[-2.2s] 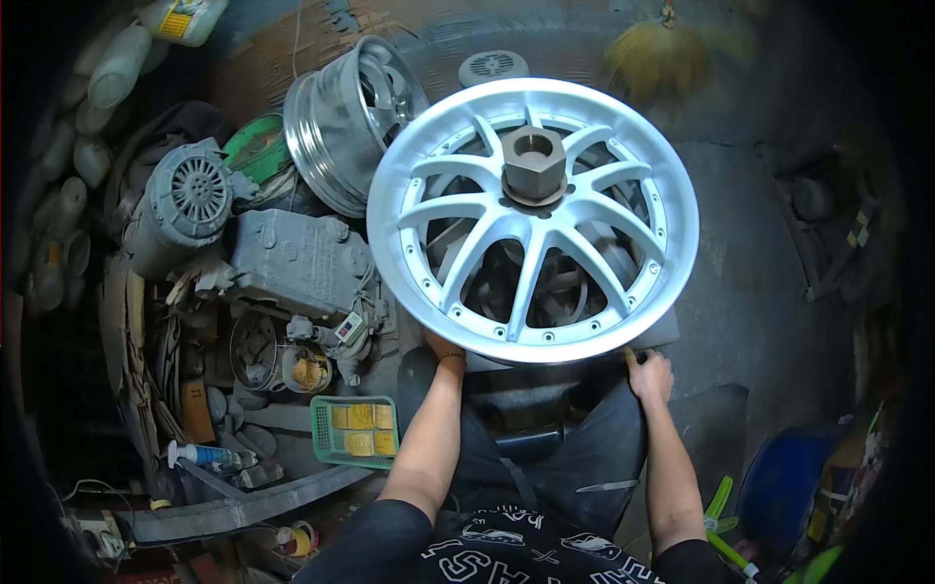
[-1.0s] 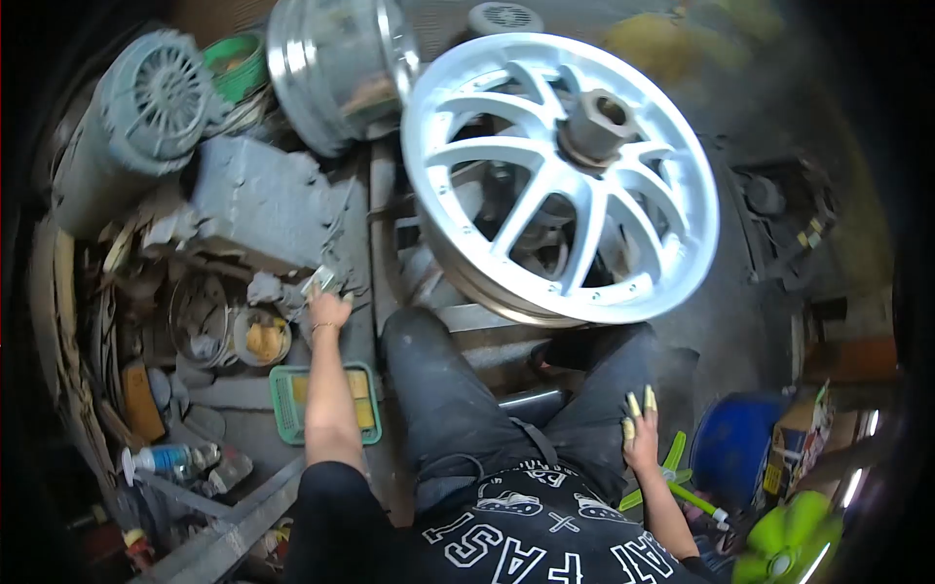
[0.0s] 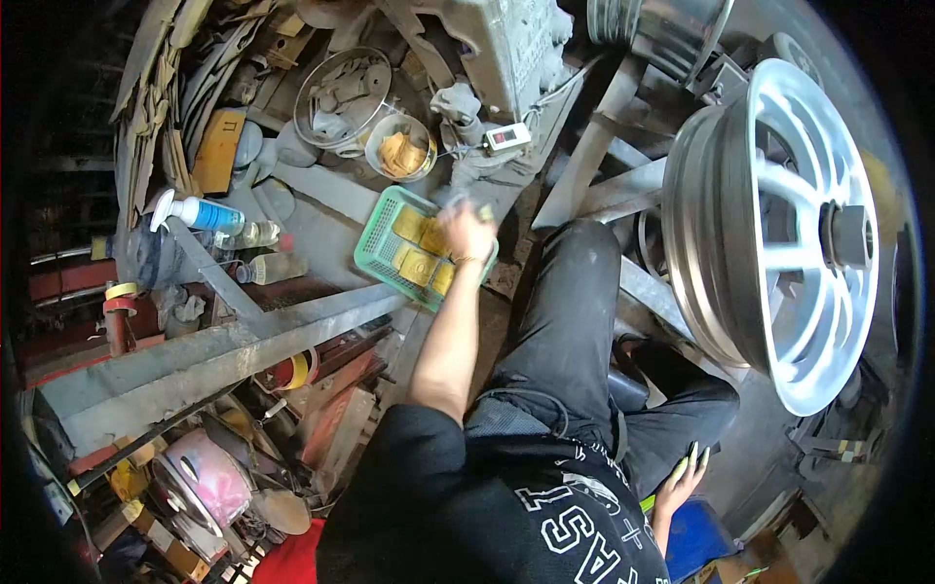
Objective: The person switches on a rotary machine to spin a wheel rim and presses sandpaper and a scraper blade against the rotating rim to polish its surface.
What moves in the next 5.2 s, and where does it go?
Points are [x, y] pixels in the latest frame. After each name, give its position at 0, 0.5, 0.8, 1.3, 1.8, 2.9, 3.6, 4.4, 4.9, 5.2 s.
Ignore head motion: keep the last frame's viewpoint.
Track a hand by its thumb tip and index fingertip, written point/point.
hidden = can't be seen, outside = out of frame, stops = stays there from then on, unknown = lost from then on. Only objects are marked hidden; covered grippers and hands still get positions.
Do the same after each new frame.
yellow-backed black sandpaper piece: [415, 264] [415, 264] [423, 266] [417, 260] [525, 259] [774, 457] [764, 454] [763, 442] [774, 455] [777, 458]
thin metal scraper blade: hidden [707, 469] [699, 472] [717, 460] [766, 453] [779, 428] [769, 431] [767, 424] [778, 429] [769, 430]
left hand: [487, 213]/[472, 204] [419, 267]/[408, 251] [415, 272]/[403, 258] [426, 272]/[420, 264] [511, 231]/[521, 219] [769, 487]/[797, 458] [768, 474]/[784, 454] [763, 447]/[777, 435] [771, 461]/[784, 451] [776, 460]/[792, 454]
right hand: [684, 462]/[696, 445] [704, 463]/[708, 455] [699, 465]/[701, 459] [717, 455]/[718, 449] [765, 455]/[772, 444] [781, 476]/[789, 450] [765, 480]/[772, 461] [763, 466]/[772, 455] [767, 481]/[778, 468] [761, 478]/[771, 467]

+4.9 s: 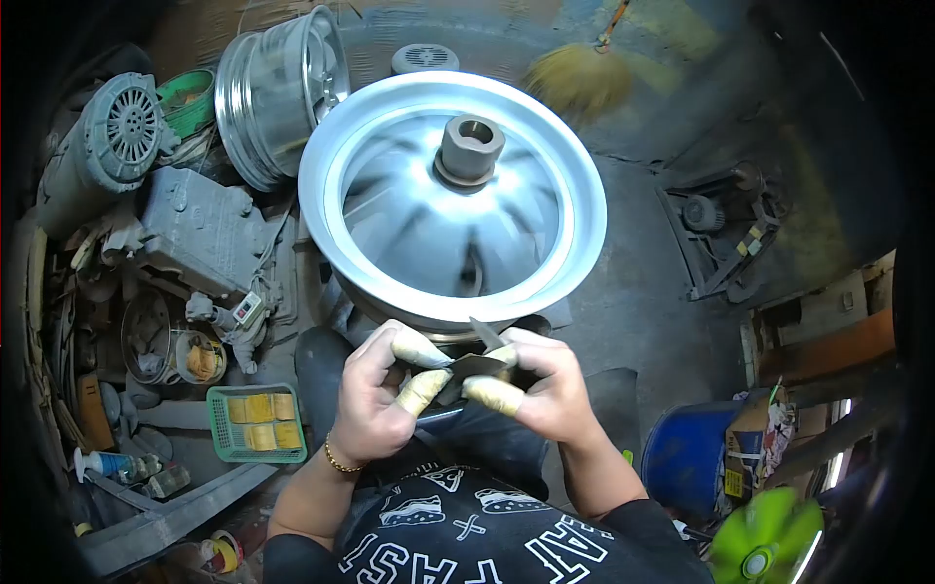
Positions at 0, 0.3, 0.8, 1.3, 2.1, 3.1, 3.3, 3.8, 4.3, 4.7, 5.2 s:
yellow-backed black sandpaper piece: [472, 368] [477, 367] [467, 366] [461, 370] [485, 354] [435, 299] [451, 313] [466, 336] [505, 362] [536, 381] [502, 331]
thin metal scraper blade: [494, 343] [486, 352] [495, 338] [530, 339] [535, 336] [485, 387] [509, 397] [553, 369] [572, 374] [583, 369] [580, 310]
left hand: [441, 379]/[441, 362] [441, 374]/[441, 358] [435, 376]/[434, 355] [458, 391]/[462, 365] [482, 378]/[477, 362] [441, 331]/[436, 297] [454, 340]/[453, 303] [456, 355]/[462, 325] [501, 378]/[506, 353] [517, 400]/[527, 377] [476, 337]/[497, 306]
right hand: [471, 393]/[476, 374] [463, 396]/[465, 380] [465, 384]/[466, 371] [492, 378]/[491, 362] [510, 380]/[507, 356] [496, 450]/[467, 393] [493, 419]/[471, 387] [538, 379]/[528, 335] [553, 382]/[542, 363] [561, 383]/[554, 362] [582, 334]/[575, 300]

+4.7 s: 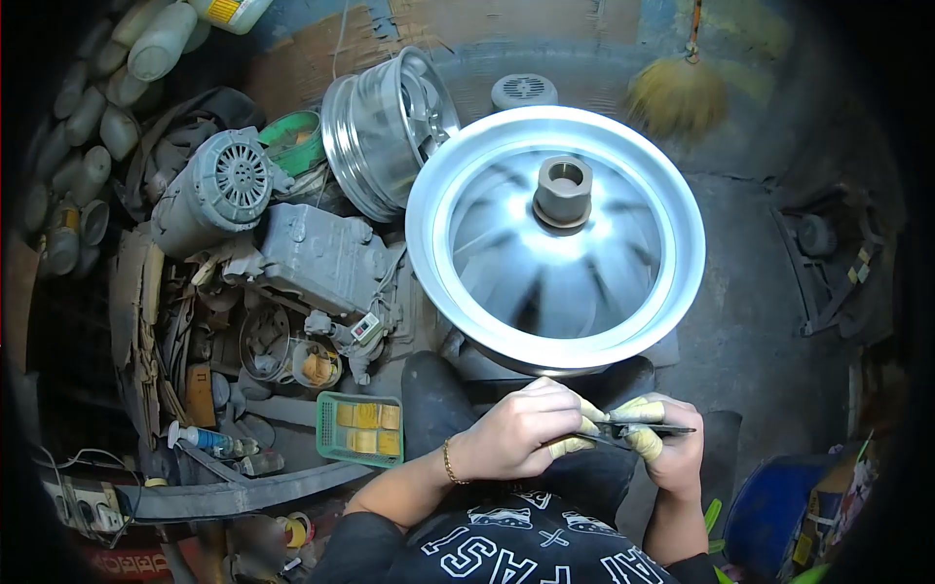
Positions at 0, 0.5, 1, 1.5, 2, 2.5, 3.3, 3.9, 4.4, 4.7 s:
yellow-backed black sandpaper piece: [596, 432] [569, 381] [584, 334] [581, 348] [579, 348] [580, 347] [578, 347] stops
thin metal scraper blade: [643, 426] [647, 367] [636, 327] [610, 355] [608, 355] [608, 354] [607, 358] [602, 358] stops
left hand: [574, 447]/[587, 427] [545, 384]/[566, 358] [550, 349]/[572, 332] [562, 373]/[568, 362] [562, 373]/[564, 364] [560, 372]/[565, 365] [562, 369]/[563, 364] [559, 370]/[562, 363] [558, 368]/[563, 360] [555, 367]/[566, 355]
right hand: [618, 438]/[617, 416] [645, 391]/[643, 357] [646, 354]/[641, 322] [630, 374]/[617, 352] stops

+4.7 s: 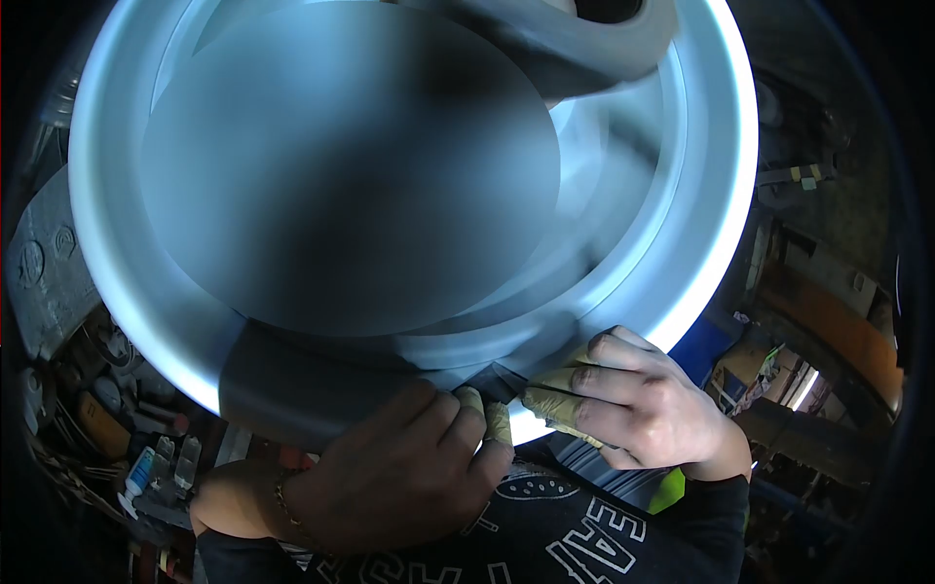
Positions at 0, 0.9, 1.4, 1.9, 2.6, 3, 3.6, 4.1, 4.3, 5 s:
yellow-backed black sandpaper piece: [492, 384] [489, 383] [488, 383] [489, 382] [489, 381] [489, 381] [498, 386] [512, 397] [513, 398] [495, 383]
thin metal scraper blade: [541, 400] [537, 398] [537, 396] [537, 392] [537, 388] [537, 387] [544, 401] [559, 417] [560, 418] [543, 390]
left hand: [472, 459]/[485, 426] [469, 459]/[481, 430] [468, 458]/[482, 428] [467, 458]/[482, 428] [469, 457]/[483, 426] [470, 457]/[481, 426] [473, 460]/[489, 425] [479, 472]/[500, 437] [477, 475]/[500, 439] [467, 460]/[484, 421]
right hand: [591, 441]/[577, 418] [585, 436]/[573, 417] [579, 435]/[567, 413] [582, 433]/[570, 415] [580, 431]/[567, 412] [583, 427]/[564, 407] [594, 441]/[579, 417] [598, 455]/[592, 433] [598, 459]/[592, 433] [587, 437]/[570, 414]

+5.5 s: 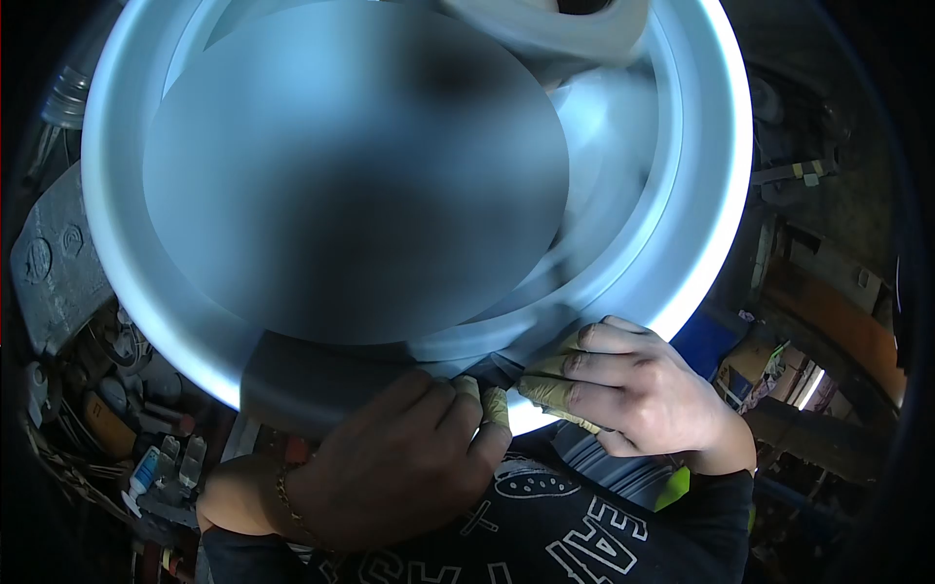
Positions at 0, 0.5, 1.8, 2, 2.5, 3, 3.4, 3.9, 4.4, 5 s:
yellow-backed black sandpaper piece: [492, 372] [500, 377] [551, 425] [511, 460] [552, 477] [507, 416] [503, 400] [500, 392] [498, 387] [494, 384]
thin metal scraper blade: [539, 378] [549, 384] [609, 426] [673, 494] [650, 459] [571, 434] [557, 425] [553, 416] [548, 409] [545, 404]
left hand: [465, 449]/[480, 413] [467, 450]/[488, 411] [474, 462]/[509, 435] [446, 455]/[484, 422] [485, 524]/[526, 525] [455, 470]/[489, 444] [468, 469]/[486, 442] [471, 461]/[476, 452] [470, 456]/[474, 445] [465, 452]/[466, 436]
right hand: [588, 420]/[562, 399] [596, 431]/[571, 405] [648, 477]/[635, 446] [665, 521]/[674, 477] [597, 482]/[585, 456] [593, 471]/[588, 436] [578, 462]/[568, 432] [584, 452]/[574, 427] [581, 444]/[557, 412] [583, 438]/[558, 409]

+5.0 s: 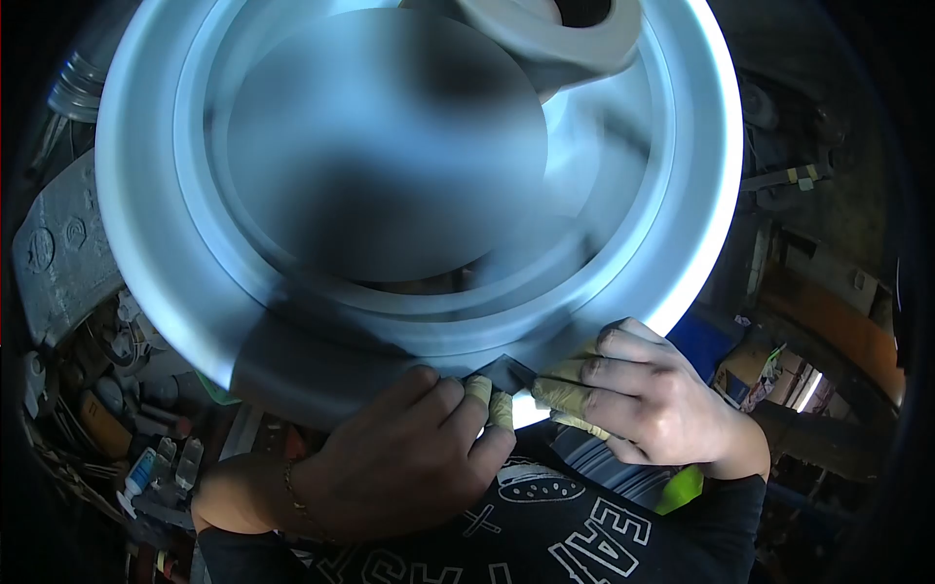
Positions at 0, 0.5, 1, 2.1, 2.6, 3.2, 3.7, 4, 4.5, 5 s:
thin metal scraper blade: [551, 394] [545, 388] [540, 385] [539, 376] [538, 377] [548, 384] [550, 382] [543, 376] stops
left hand: [473, 442]/[473, 427] [468, 442]/[473, 422] [467, 441]/[478, 417] [469, 441]/[476, 417] [468, 439]/[476, 413] [476, 437]/[487, 410] [481, 439]/[489, 407] [476, 435]/[481, 412] stops
right hand: [588, 427]/[565, 398] [591, 421]/[567, 398] [586, 418]/[558, 393] [583, 406]/[551, 384] [584, 405]/[551, 382] [593, 419]/[562, 393] [592, 419]/[563, 387] [589, 410]/[557, 382] stops

